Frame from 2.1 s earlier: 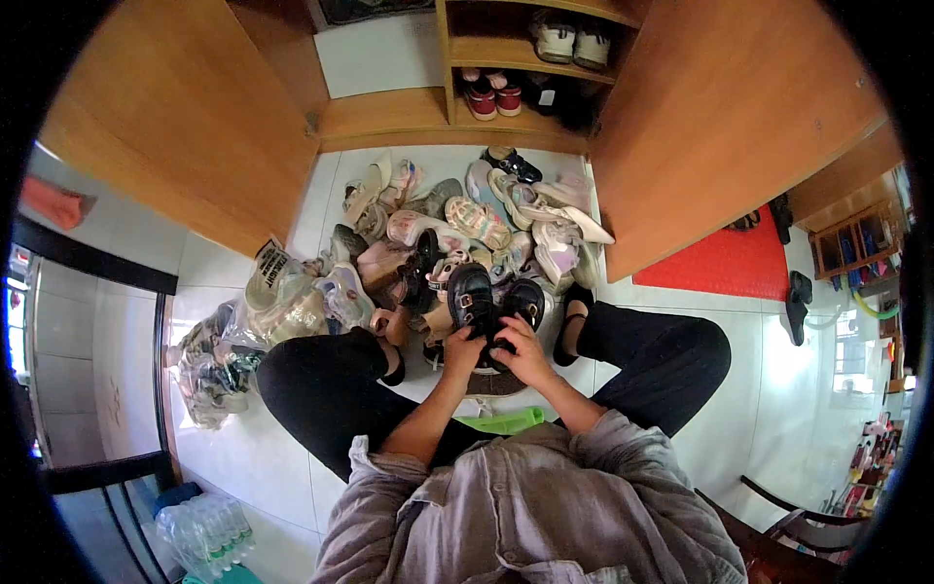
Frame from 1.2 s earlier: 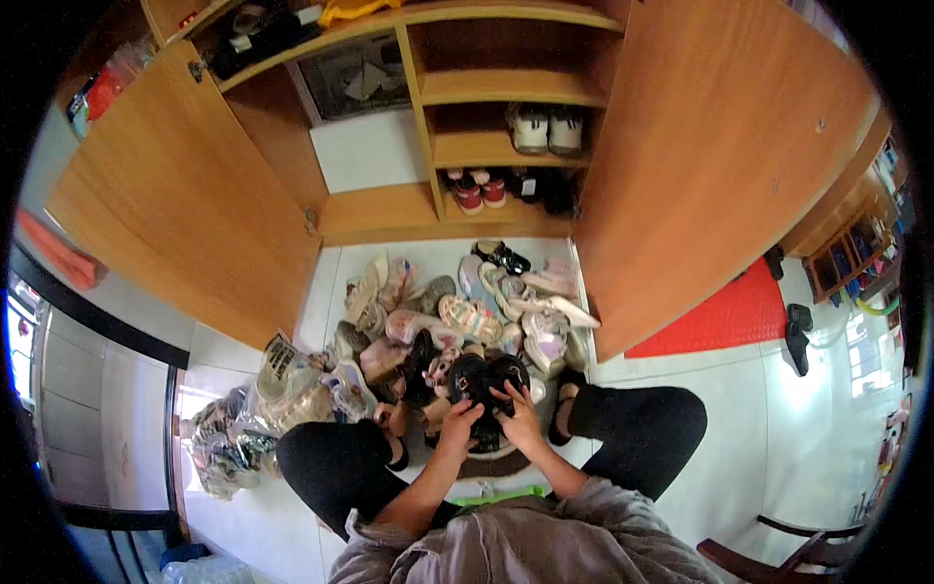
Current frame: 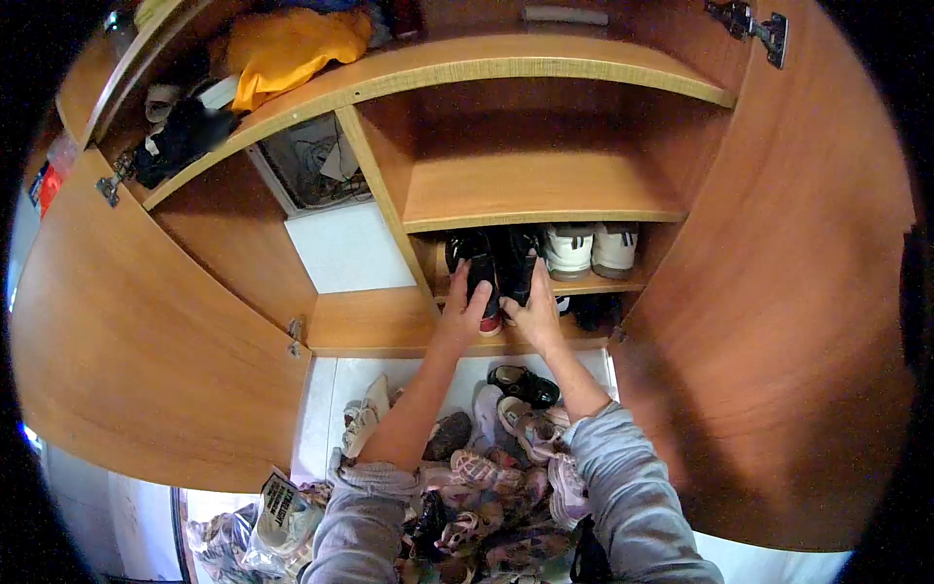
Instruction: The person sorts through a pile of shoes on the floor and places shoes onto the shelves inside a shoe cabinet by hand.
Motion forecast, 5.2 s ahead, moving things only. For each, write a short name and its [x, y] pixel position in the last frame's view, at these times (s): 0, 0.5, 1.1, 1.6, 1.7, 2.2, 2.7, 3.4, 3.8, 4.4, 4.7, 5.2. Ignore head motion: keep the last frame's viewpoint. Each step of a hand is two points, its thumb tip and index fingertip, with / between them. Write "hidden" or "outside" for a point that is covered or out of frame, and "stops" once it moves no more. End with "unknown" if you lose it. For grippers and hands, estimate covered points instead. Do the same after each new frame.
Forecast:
black leather shoe with gold buckle: [470, 263] [463, 250] stops
black leather shoe with gold buckle: [515, 260] [506, 252] stops
purple and white sneaker: [525, 549] [525, 549] [525, 549] [525, 549] [525, 549] [523, 551] [523, 549] [524, 541] [505, 570] [513, 534] stops
left hand: [485, 281]/[471, 259] [486, 253]/[477, 235] [481, 250]/[474, 237] [445, 402]/[444, 389] [437, 437]/[438, 425] outside outside outside outside [434, 569]/[410, 554] [431, 560]/[412, 548] [434, 561]/[418, 546]
right hand: [506, 300]/[532, 254] [500, 270]/[523, 238] [496, 266]/[516, 236] [538, 307]/[546, 279] [544, 367]/[550, 347] [497, 572]/[506, 549] outside/[505, 583] [493, 574]/[506, 566] outside [504, 492]/[512, 478] [489, 399]/[500, 383] [494, 385]/[504, 379]

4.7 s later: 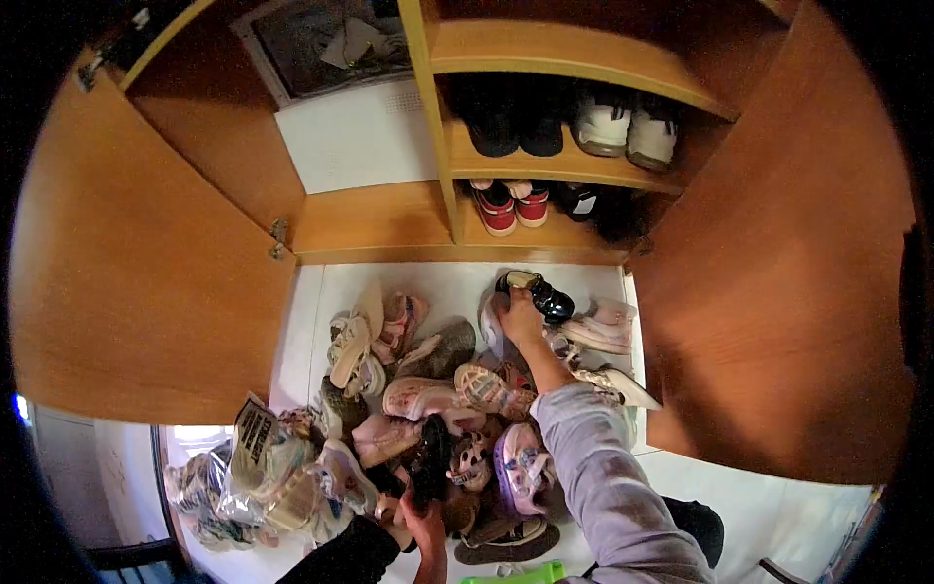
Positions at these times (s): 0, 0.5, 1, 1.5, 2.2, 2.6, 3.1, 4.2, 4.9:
black patent strap shoe: [430, 458] [432, 459] [435, 487] [478, 481] [590, 263] [615, 148] [575, 120] [533, 121] [491, 105]
black patent strap shoe: [539, 295] [533, 297] [524, 378] [522, 470] [640, 248] [660, 154] [627, 129] [575, 123] [544, 101]
left hand: [430, 501]/[408, 486] [433, 502]/[414, 484] [443, 517]/[427, 504] [498, 536]/[497, 524] [638, 393]/[627, 372] [650, 196]/[644, 168] [610, 133]/[600, 107] [546, 117]/[534, 92] [462, 498]/[457, 489]
right hand: [501, 305]/[514, 288] [506, 292]/[516, 287] [509, 424]/[520, 406] [533, 532]/[524, 521] [677, 345]/[685, 318] [678, 196]/[685, 176] [650, 140]/[654, 121] [588, 130]/[596, 101] [536, 438]/[538, 429]

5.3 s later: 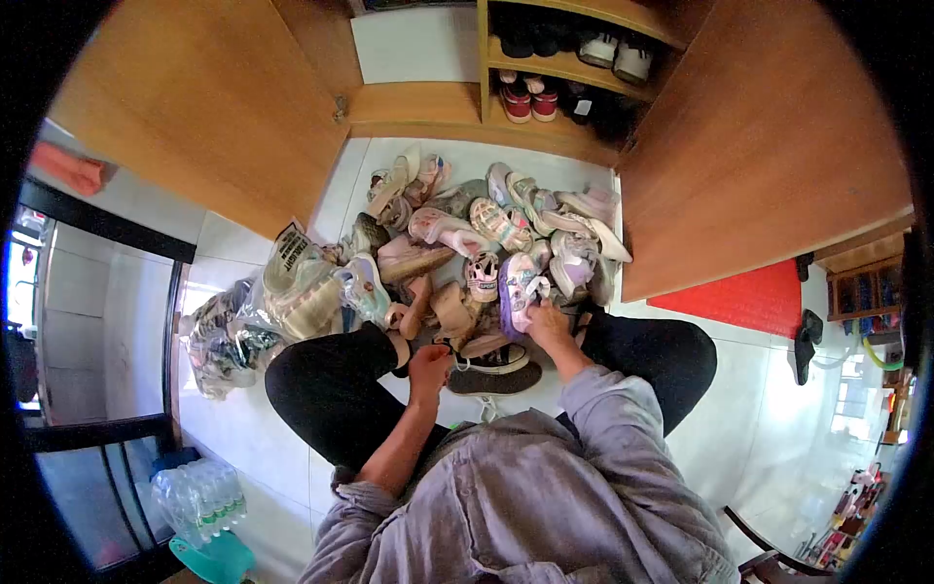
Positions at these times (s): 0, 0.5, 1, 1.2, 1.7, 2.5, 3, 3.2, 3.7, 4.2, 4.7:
purple and white sneaker: [518, 293] [487, 275] [442, 260] [441, 267] [450, 279] stops
pale lilac lace-up sneaker: [572, 264] [572, 264] [575, 259] [571, 262] [525, 287] stops
cream pointed slingback heel: [595, 234] [595, 234] [595, 234] [595, 234] [585, 221] [590, 234] [561, 172] [566, 189] [562, 205] [537, 181] [655, 80]
cream pointed slingback heel: [393, 181] [393, 181] [393, 181] [393, 181] [393, 181] [397, 196] [447, 172] [484, 179] [501, 200] [497, 205] [616, 83]
left hand: [452, 354]/[448, 345] [498, 326]/[482, 284] [437, 279]/[424, 263] [448, 290]/[428, 277] [423, 257]/[408, 251] [402, 217]/[392, 218] [463, 233]/[455, 218] [492, 268]/[489, 244] [521, 285]/[504, 254] [543, 261]/[520, 233] [613, 119]/[604, 107]
right hand: [525, 325]/[527, 315] [497, 317]/[503, 308] [567, 261]/[588, 256] [554, 273]/[572, 273] [567, 228]/[585, 226] [566, 226]/[583, 229] [569, 223]/[595, 165] [578, 243]/[602, 194] [571, 247]/[584, 215] [556, 249]/[583, 215] [645, 112]/[655, 113]

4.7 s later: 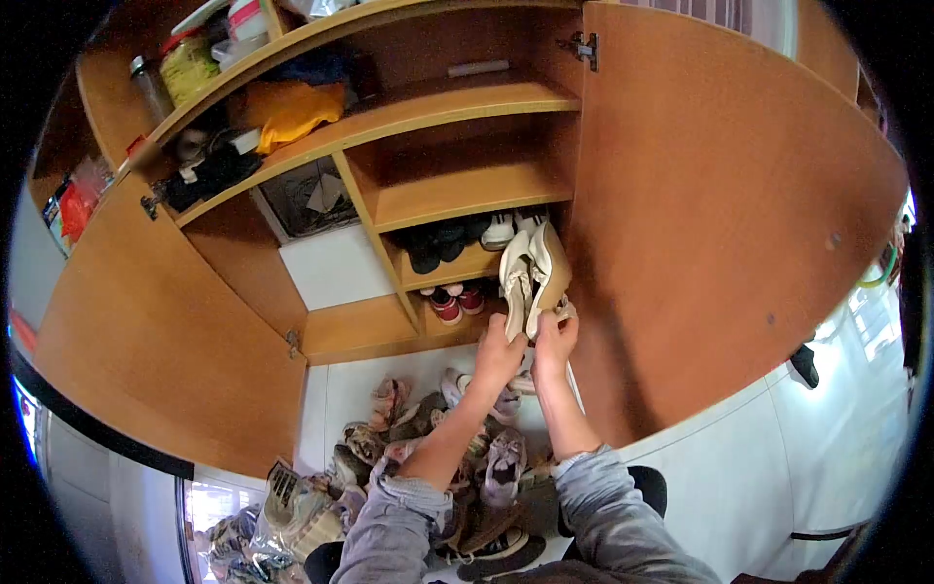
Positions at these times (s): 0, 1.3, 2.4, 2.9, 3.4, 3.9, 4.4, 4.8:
purple and white sneaker: [428, 500] [428, 500] [428, 500] [423, 496] [409, 502] [394, 499] stops
pale lilac lace-up sneaker: [504, 467] [504, 467] [500, 468] [506, 481] [516, 494] [458, 501] [450, 501] [449, 501]
cream pointed slingback heel: [547, 272] [527, 232] [530, 211] stops
cream pointed slingback heel: [515, 282] [505, 222] stops
left hand: [518, 334]/[508, 323] [515, 217]/[512, 211] [459, 491]/[457, 487] [447, 528]/[432, 512] [419, 525]/[404, 524] [455, 533]/[443, 517] [432, 517]/[430, 507] [425, 512]/[434, 509]
right hand: [546, 311]/[559, 298] [527, 209]/[534, 208] [490, 475]/[494, 461] [522, 518]/[517, 511] [513, 529]/[522, 515] [474, 547]/[477, 533] [557, 448]/[574, 437] [557, 440]/[566, 436]

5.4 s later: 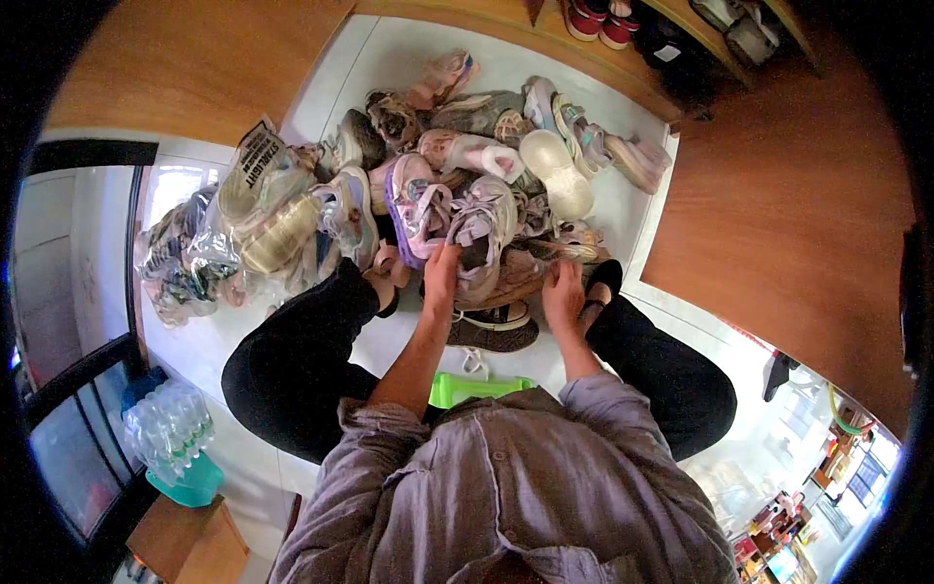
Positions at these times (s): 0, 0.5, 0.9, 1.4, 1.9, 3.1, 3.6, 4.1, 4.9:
pale lilac lace-up sneaker: [480, 237] [462, 221] [465, 242] stops
white chunky sneaker: [556, 174] [583, 165] stops
black canvas sneaker with white laces: [492, 315] [485, 316] [536, 324] [578, 372] [312, 251] [383, 278] [513, 311] [587, 252] [646, 272]
black canvas sneaker with white laces: [490, 336] [490, 336] [490, 336] [490, 336] [490, 336] [676, 248] [537, 212] [624, 138] [618, 169]
dusty pink suede shoe: [509, 279] [509, 279] [512, 280] [536, 409] [541, 312] [541, 340] stops
left hand: [455, 247]/[463, 239] [430, 221]/[448, 213] [432, 244]/[432, 238] [539, 364]/[528, 292] [295, 241]/[309, 229] [399, 264]/[418, 249] [499, 225]/[532, 198] [570, 170]/[574, 152] [549, 183]/[599, 170]
right hand: [545, 275]/[557, 262] [515, 307]/[517, 310] [553, 319]/[574, 311] [704, 375]/[709, 315] [477, 306]/[486, 289] [668, 404]/[807, 372] [564, 363]/[647, 297] [685, 284]/[713, 219] [618, 378]/[737, 241]

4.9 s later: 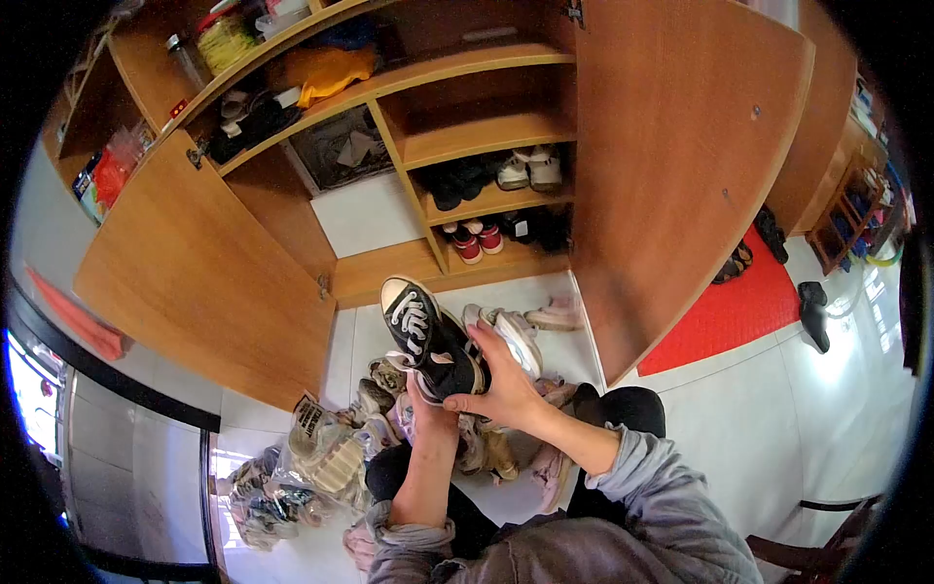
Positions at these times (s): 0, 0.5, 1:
black canvas sneaker with white laces: [464, 368] [493, 397] [509, 381]
black canvas sneaker with white laces: [428, 340] [459, 348] [500, 330]
left hand: [412, 361]/[436, 345] [438, 362]/[456, 353] [488, 343]/[497, 342]
right hand: [448, 405]/[471, 327] [486, 372]/[487, 347] [518, 349]/[513, 340]

